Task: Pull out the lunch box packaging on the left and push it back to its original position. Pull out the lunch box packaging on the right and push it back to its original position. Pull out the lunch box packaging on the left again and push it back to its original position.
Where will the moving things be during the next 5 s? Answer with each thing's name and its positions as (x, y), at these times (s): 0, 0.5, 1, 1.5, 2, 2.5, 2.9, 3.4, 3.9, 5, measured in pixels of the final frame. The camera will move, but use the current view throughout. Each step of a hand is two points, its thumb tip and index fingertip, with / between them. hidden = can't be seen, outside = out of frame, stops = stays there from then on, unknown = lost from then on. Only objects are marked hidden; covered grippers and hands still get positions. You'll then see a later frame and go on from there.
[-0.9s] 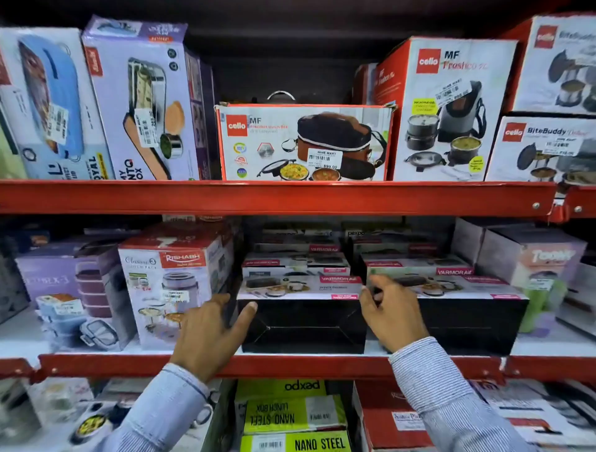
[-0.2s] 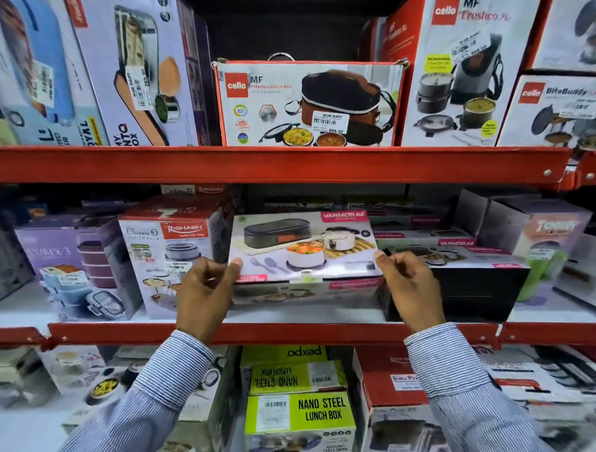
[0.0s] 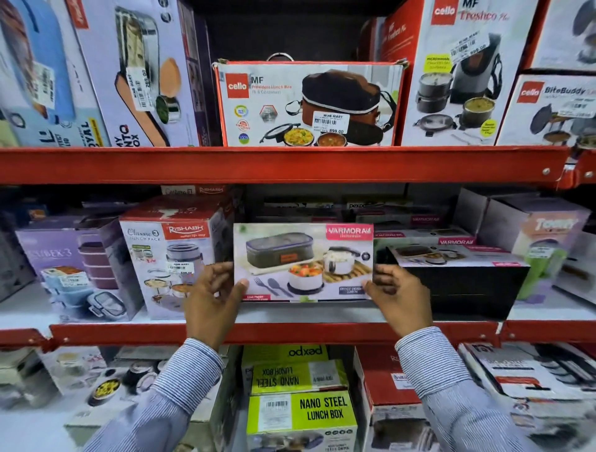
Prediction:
white and pink Varmora lunch box carton: (304, 262) (302, 286) stops
white and pink Varmora lunch box carton: (456, 282) (456, 282) (456, 282) (465, 280) (485, 264) (453, 265) (439, 282) (443, 287) stops
left hand: (246, 283)/(233, 272) (239, 313)/(235, 299) (330, 286)/(323, 277) (447, 274)/(396, 257) (429, 238)/(411, 267) (400, 291)/(391, 263) (400, 310)/(378, 284) (398, 299)/(381, 288) (402, 302)/(382, 289) (252, 311)/(231, 286)
right hand: (364, 286)/(372, 272) (354, 311)/(361, 301) (451, 302)/(450, 290) (532, 276)/(534, 275) (565, 250)/(540, 265) (512, 299)/(517, 274) (497, 311)/(497, 290) (498, 308)/(498, 289) (508, 310)/(507, 290) (348, 315)/(366, 290)

